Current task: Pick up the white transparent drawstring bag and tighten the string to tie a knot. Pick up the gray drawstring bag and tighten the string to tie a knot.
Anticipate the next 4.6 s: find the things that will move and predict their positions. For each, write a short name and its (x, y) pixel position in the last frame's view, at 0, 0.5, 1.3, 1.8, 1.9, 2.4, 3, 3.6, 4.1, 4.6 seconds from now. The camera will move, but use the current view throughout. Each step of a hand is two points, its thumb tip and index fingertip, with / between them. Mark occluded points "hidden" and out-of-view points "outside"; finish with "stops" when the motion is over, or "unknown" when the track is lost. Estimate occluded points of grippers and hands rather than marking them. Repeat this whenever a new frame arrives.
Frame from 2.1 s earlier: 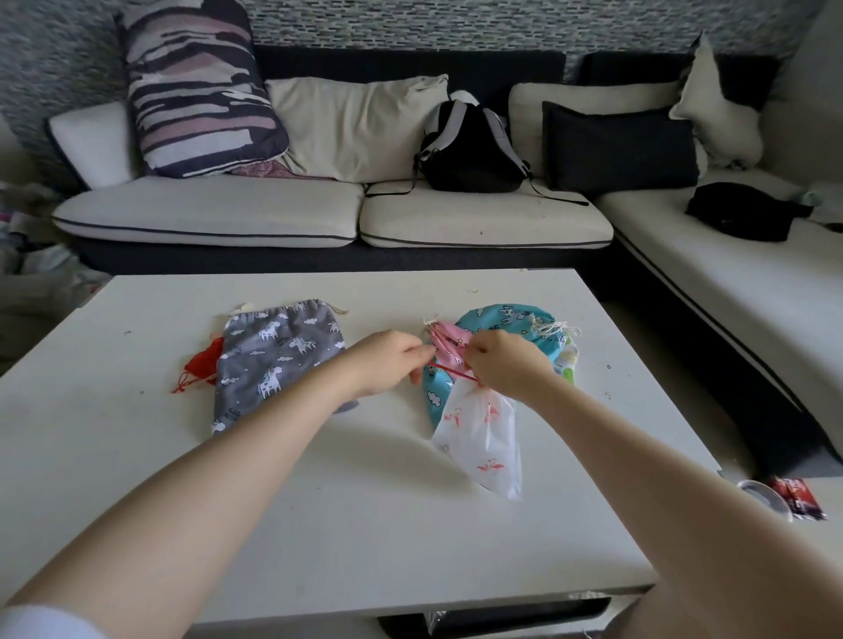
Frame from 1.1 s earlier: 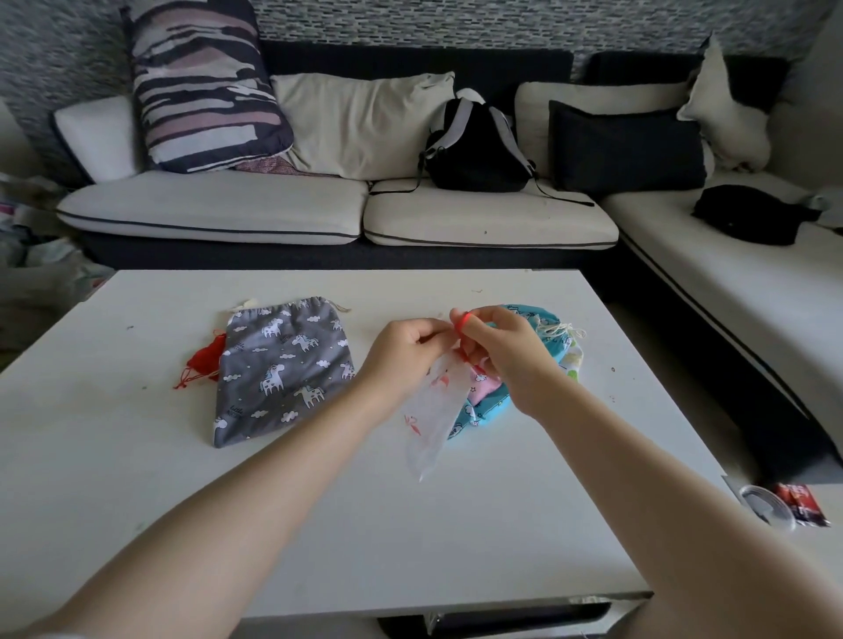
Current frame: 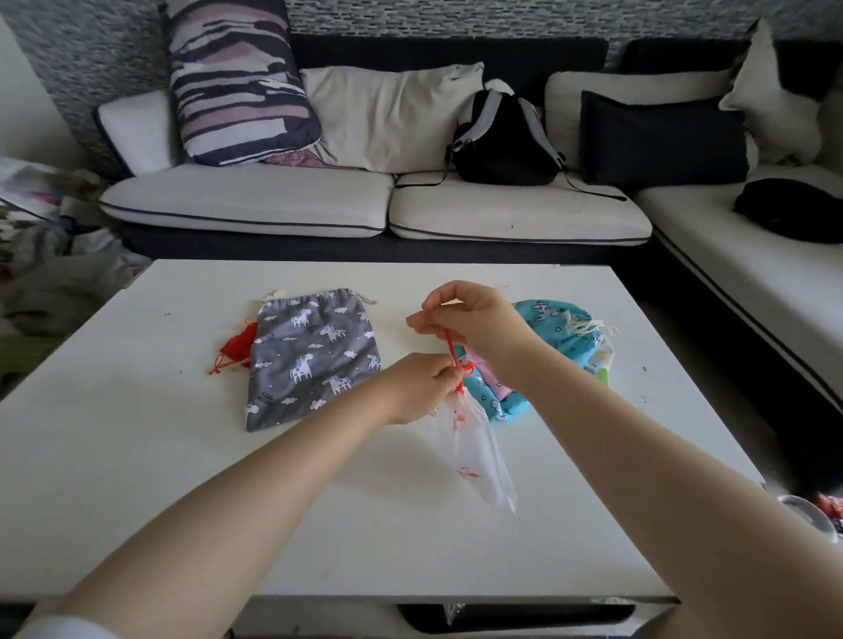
white translucent drawstring bag: (472, 445) (448, 421) (464, 436) (435, 426) (440, 425) (453, 407) (452, 411) (475, 415) (519, 400) (547, 418)
gray animal-print drawstring bag: (310, 356) (310, 356) (310, 356) (310, 356) (310, 356) (310, 356) (310, 356) (310, 356) (310, 356) (329, 355)
left hand: (461, 362)/(448, 392) (441, 341)/(442, 361) (444, 361)/(447, 379) (439, 353)/(440, 351) (439, 350)/(446, 345) (466, 342)/(455, 332) (417, 350)/(407, 352) (451, 334)/(466, 347) (422, 357)/(423, 337) (401, 400)/(403, 389)
right hand: (430, 316)/(429, 310) (451, 346)/(439, 338) (449, 349)/(437, 352) (453, 357)/(450, 374) (456, 357)/(454, 367) (468, 348)/(464, 354) (483, 355)/(482, 343) (513, 357)/(518, 344) (490, 401)/(474, 371) (457, 362)/(445, 362)

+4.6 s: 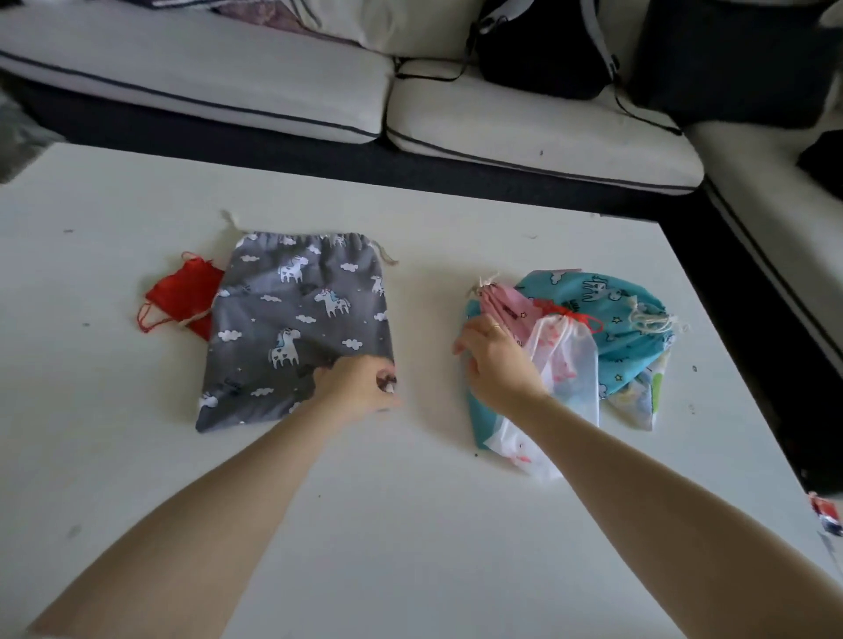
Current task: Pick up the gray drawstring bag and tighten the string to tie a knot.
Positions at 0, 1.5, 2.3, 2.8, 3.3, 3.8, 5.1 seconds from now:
gray animal-print drawstring bag: (298, 327) (533, 404) (545, 400) (531, 455) (515, 434) (521, 432) (561, 476)
left hand: (394, 394)/(397, 376) (542, 246)/(574, 291) (455, 167)/(470, 167) (548, 265)/(515, 268) (537, 276)/(518, 247) (502, 310)/(479, 304) (651, 270)/(650, 334)
right hand: (476, 353)/(458, 349) (671, 284)/(644, 288) (805, 272)/(816, 282) (729, 255)/(677, 286) (659, 285)/(626, 305) (635, 279)/(650, 281) (692, 250)/(694, 225)

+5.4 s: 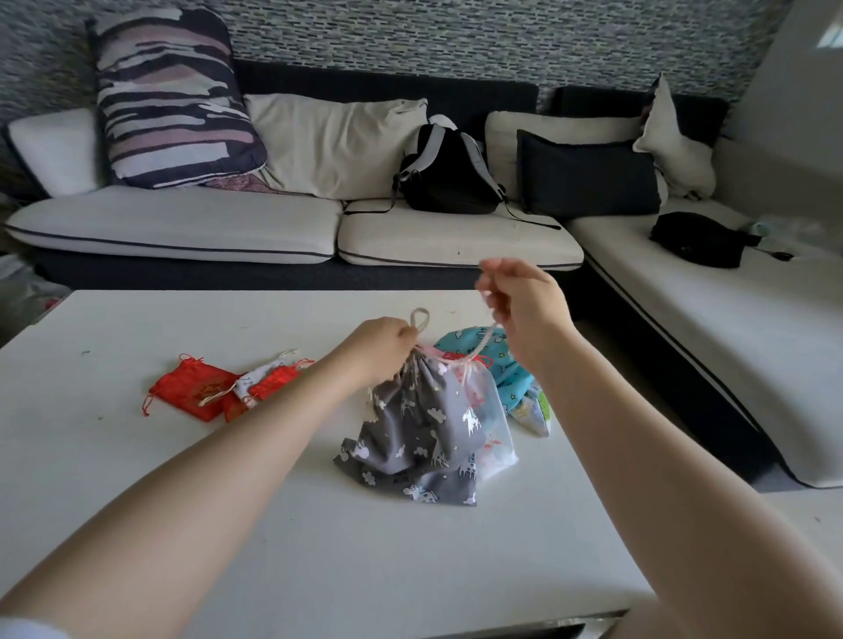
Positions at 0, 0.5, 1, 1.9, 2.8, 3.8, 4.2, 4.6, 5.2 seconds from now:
gray animal-print drawstring bag: (419, 435) (417, 454) (421, 436) (423, 426) (415, 427) (407, 420) (407, 420) (409, 429) (415, 423)
left hand: (411, 326)/(400, 353) (429, 356)/(403, 380) (415, 346)/(423, 368) (430, 318)/(432, 330) (420, 314)/(425, 327) (396, 314)/(399, 325) (392, 310)/(398, 323) (403, 239)/(417, 259) (445, 309)/(436, 305)
right hand: (497, 287)/(479, 270) (434, 267)/(426, 264) (430, 340)/(410, 331) (441, 313)/(439, 316) (438, 335)/(439, 343) (487, 256)/(471, 263) (491, 285)/(492, 289) (454, 270)/(444, 284) (442, 249)/(429, 266)

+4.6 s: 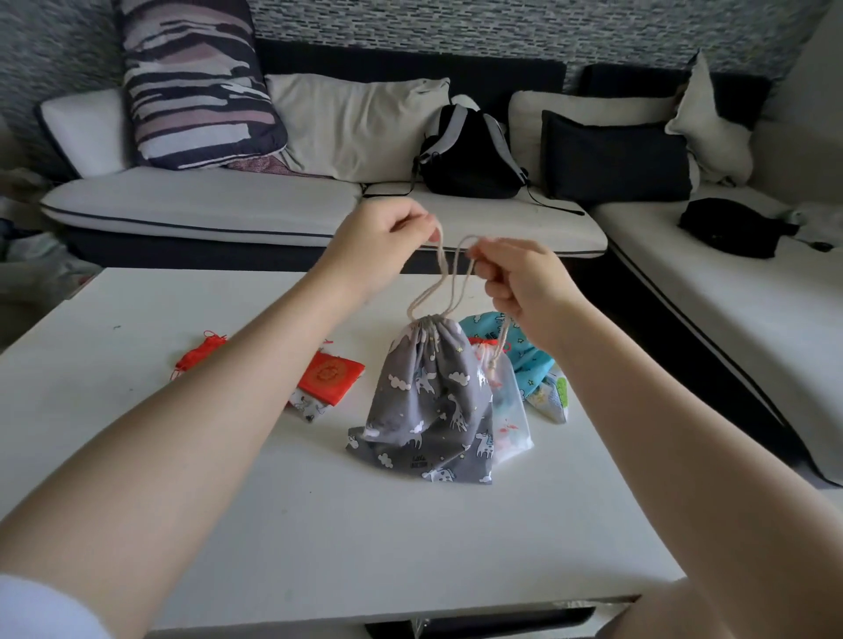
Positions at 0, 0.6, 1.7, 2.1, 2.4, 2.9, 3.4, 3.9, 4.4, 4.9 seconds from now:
gray animal-print drawstring bag: (428, 406) (434, 401) (426, 401) (426, 400) (424, 399) (425, 407) (425, 396) (421, 419) (428, 425) (431, 405)
left hand: (427, 216)/(441, 237) (467, 288)/(458, 285) (427, 261)/(443, 280) (437, 287)/(449, 296) (432, 281)/(429, 283) (459, 290)/(479, 275) (392, 249)/(410, 262) (389, 305)/(379, 300) (398, 296)/(388, 325) (440, 270)/(453, 289)
right hand: (478, 249)/(467, 263) (466, 227)/(452, 244) (454, 305)/(439, 305) (443, 305)/(443, 315) (444, 308)/(442, 314) (449, 305)/(431, 294) (537, 250)/(515, 253) (509, 301)/(494, 299) (480, 306)/(487, 314) (463, 251)/(447, 296)

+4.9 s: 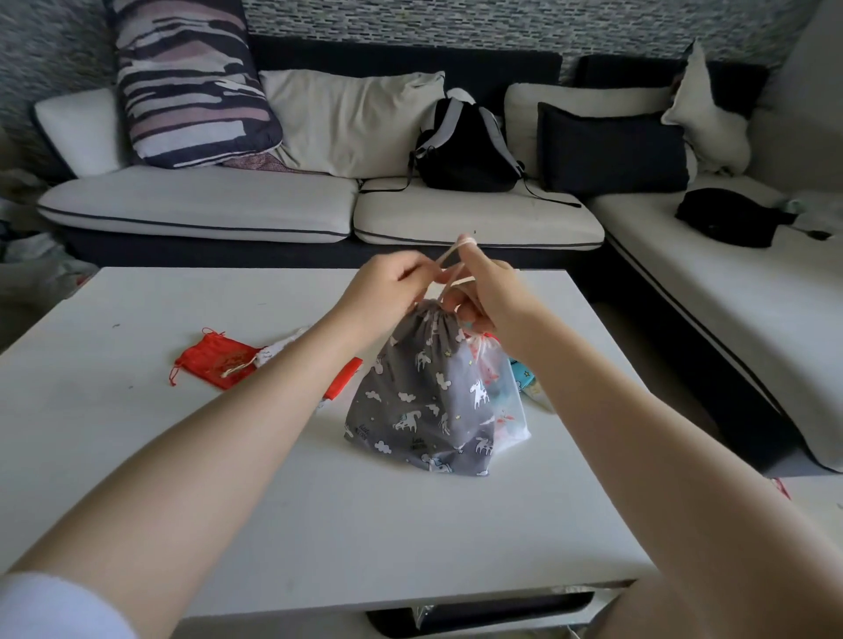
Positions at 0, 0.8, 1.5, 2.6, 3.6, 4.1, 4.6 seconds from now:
gray animal-print drawstring bag: (425, 395) (432, 396) (428, 405) (429, 406) (446, 409) (438, 405) (454, 404)
left hand: (433, 262)/(446, 280) (436, 275)/(436, 298) (454, 294)/(433, 329) (435, 294)/(435, 291) (400, 301)/(398, 312) (372, 289)/(384, 261) (435, 281)/(461, 287)
right hand: (455, 242)/(440, 287) (473, 271)/(459, 261) (448, 271)/(447, 259) (445, 298)/(446, 315) (486, 314)/(477, 303) (479, 311)/(479, 301) (473, 315)/(480, 303)

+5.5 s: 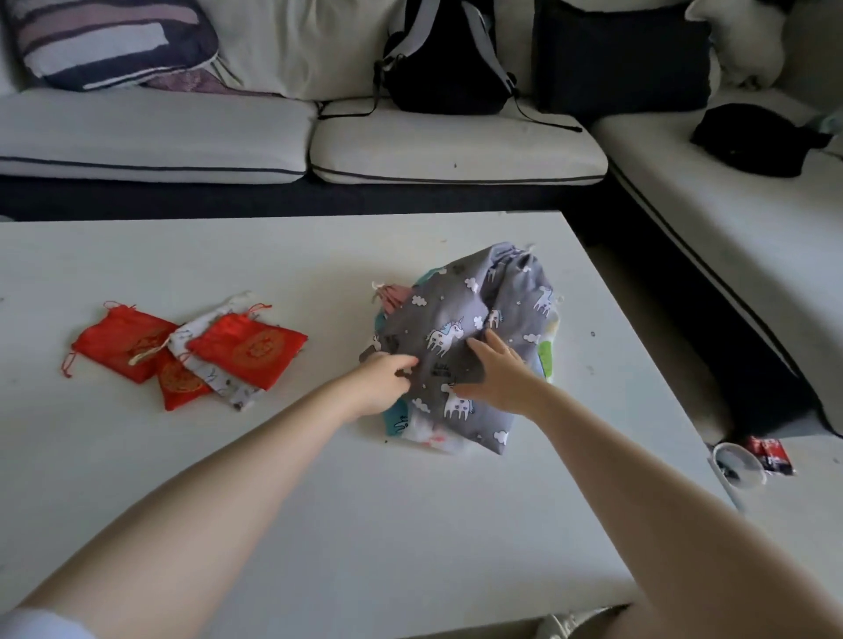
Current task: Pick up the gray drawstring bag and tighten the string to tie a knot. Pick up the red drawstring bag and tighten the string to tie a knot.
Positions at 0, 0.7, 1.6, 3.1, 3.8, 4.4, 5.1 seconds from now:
red drawstring bag with gold emblem: (248, 348) (249, 344) (286, 333) (369, 340) (375, 390) (376, 387) (389, 356)
left hand: (405, 381)/(419, 362) (263, 348)/(272, 343) (272, 312)/(293, 314) (273, 251)/(263, 288) (283, 242)/(287, 278) (359, 261)/(358, 280) (382, 310)/(386, 337)
right hand: (450, 389)/(467, 335) (362, 316)/(363, 325) (332, 304)/(329, 318) (488, 276)/(483, 283) (412, 332)/(382, 340) (395, 317)/(391, 345) (435, 284)/(410, 312)

